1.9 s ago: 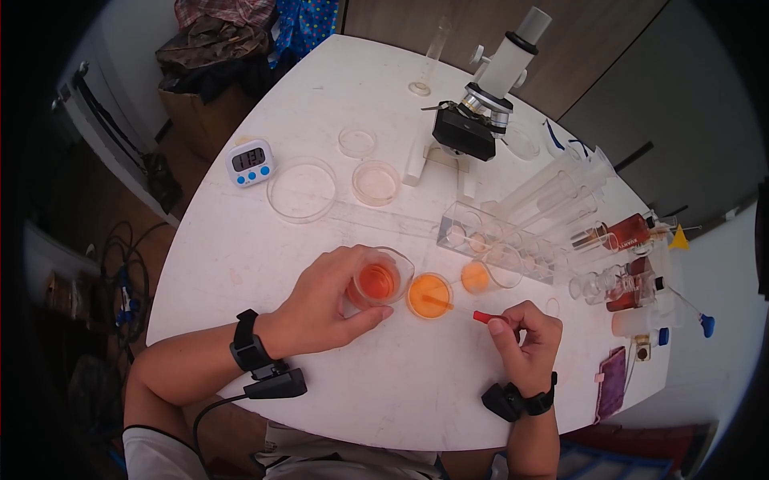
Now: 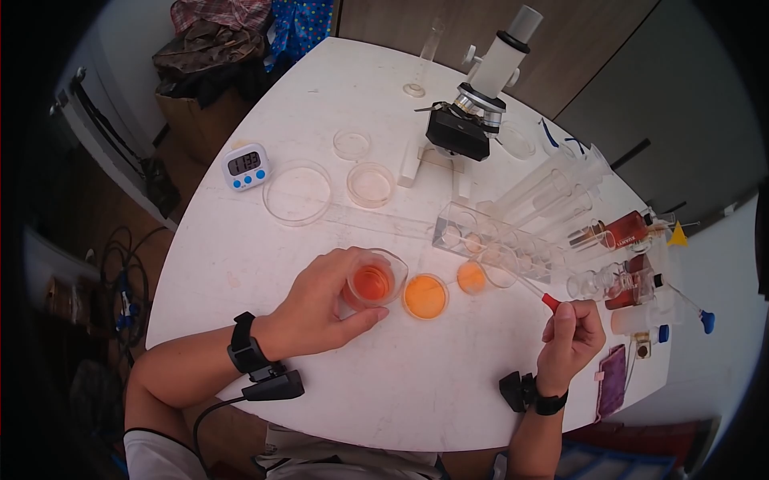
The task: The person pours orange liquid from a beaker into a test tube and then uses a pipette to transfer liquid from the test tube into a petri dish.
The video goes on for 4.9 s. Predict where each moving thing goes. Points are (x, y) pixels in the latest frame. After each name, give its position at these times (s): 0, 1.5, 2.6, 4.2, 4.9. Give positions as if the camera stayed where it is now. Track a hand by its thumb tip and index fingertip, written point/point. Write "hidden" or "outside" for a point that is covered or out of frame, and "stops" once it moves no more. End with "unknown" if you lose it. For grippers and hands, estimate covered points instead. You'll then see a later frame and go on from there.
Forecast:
glass dropper pipette with red bulb: (535, 290) (534, 294) (463, 314) stops
right hand: (565, 302)/(559, 319) (563, 310)/(557, 319) (483, 322)/(492, 331) (488, 325)/(500, 331) (487, 322)/(500, 330)

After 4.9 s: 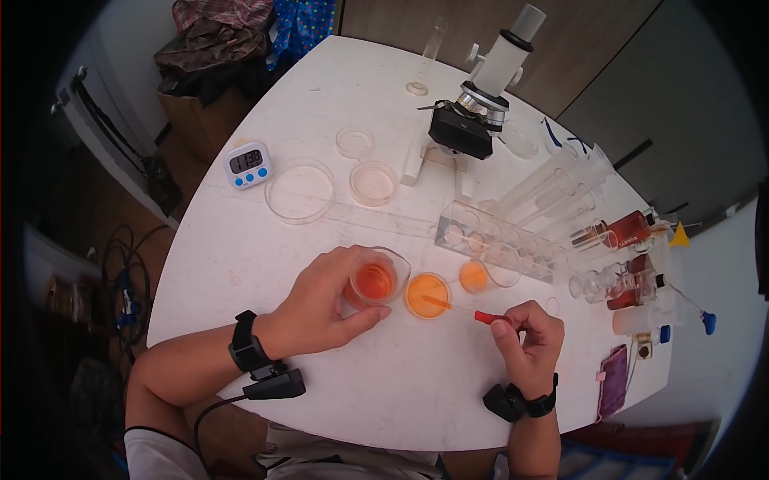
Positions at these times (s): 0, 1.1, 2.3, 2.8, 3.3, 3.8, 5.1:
glass dropper pipette with red bulb: (469, 312) (513, 295) (536, 286) (536, 283) (541, 285) (483, 317) (460, 311)
right hand: (490, 321)/(502, 329) (538, 310)/(539, 317) (565, 300)/(561, 314) (566, 297)/(560, 310) (571, 304)/(565, 316) (507, 329)/(519, 332) (480, 321)/(489, 328)

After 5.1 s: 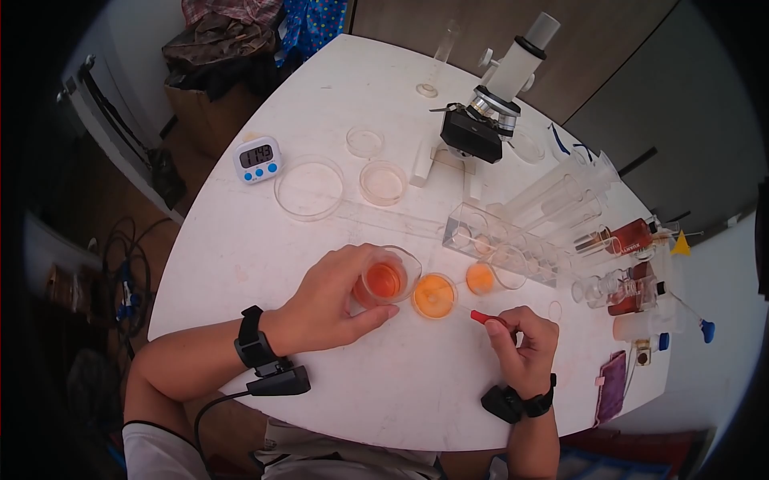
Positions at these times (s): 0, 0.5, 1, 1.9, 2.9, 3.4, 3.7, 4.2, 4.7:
glass dropper pipette with red bulb: (466, 312) (465, 312) (464, 313) (497, 306) (541, 289) (538, 287) (537, 286) (539, 288) (512, 309)

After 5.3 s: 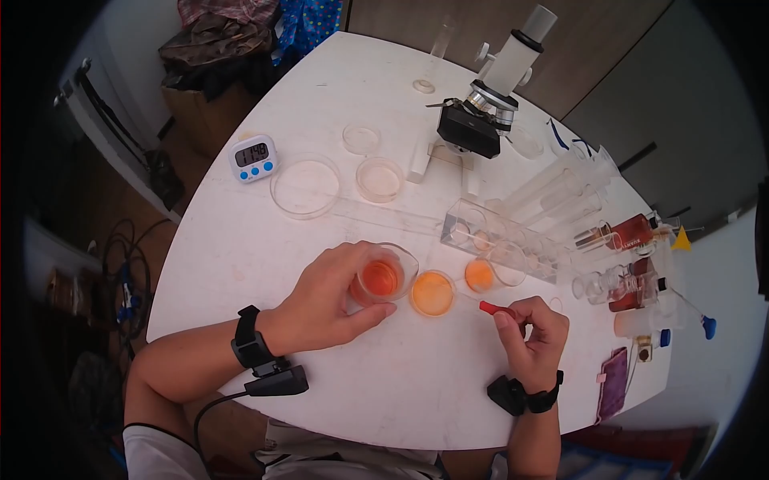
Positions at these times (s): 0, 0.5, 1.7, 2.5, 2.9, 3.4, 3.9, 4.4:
glass dropper pipette with red bulb: (475, 301) (475, 301) (460, 309) (526, 287) (564, 278) (553, 280) (545, 282) (557, 281)
right hand: (494, 315)/(506, 321) (494, 313)/(502, 321) (478, 322)/(492, 326) (550, 309)/(558, 302) (590, 300)/(593, 294) (576, 298)/(584, 292) (571, 298)/(577, 295) (581, 300)/(584, 299)

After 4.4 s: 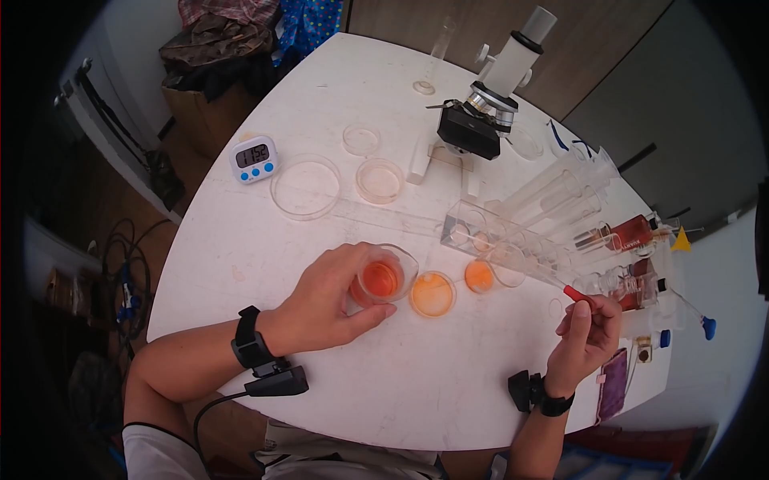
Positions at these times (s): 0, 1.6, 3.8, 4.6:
glass dropper pipette with red bulb: (556, 282) (468, 304) (484, 298) (473, 299)
small petri dish with orange liquid: (431, 294) (431, 294) (445, 284) (444, 283)
right hand: (581, 301)/(584, 300) (482, 327)/(493, 323) (502, 318)/(514, 314) (484, 322)/(501, 326)

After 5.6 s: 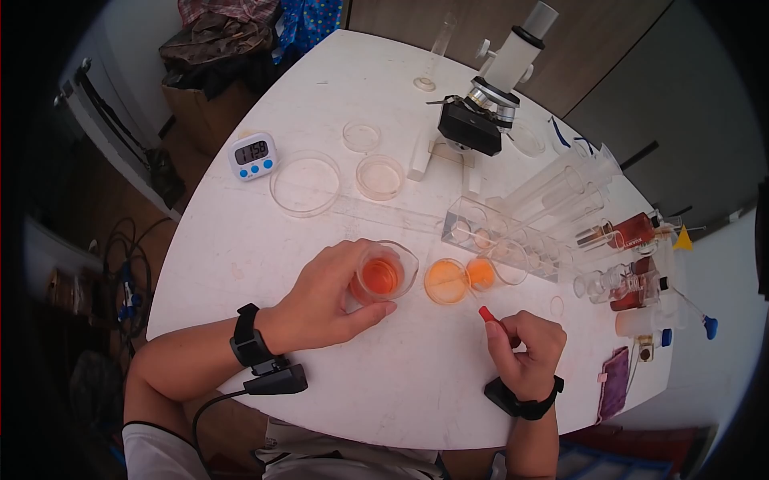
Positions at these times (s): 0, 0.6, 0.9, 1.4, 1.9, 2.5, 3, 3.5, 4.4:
glass dropper pipette with red bulb: (477, 302) (472, 299) (469, 299) (465, 299) (468, 295) (479, 296) (539, 290) (529, 290) (529, 301)
right hand: (489, 323)/(500, 335) (486, 317)/(494, 326) (482, 317)/(492, 325) (477, 322)/(492, 327) (484, 315)/(501, 317) (493, 317)/(508, 323) (549, 321)/(558, 332) (543, 309)/(551, 326) (538, 328)/(546, 341)

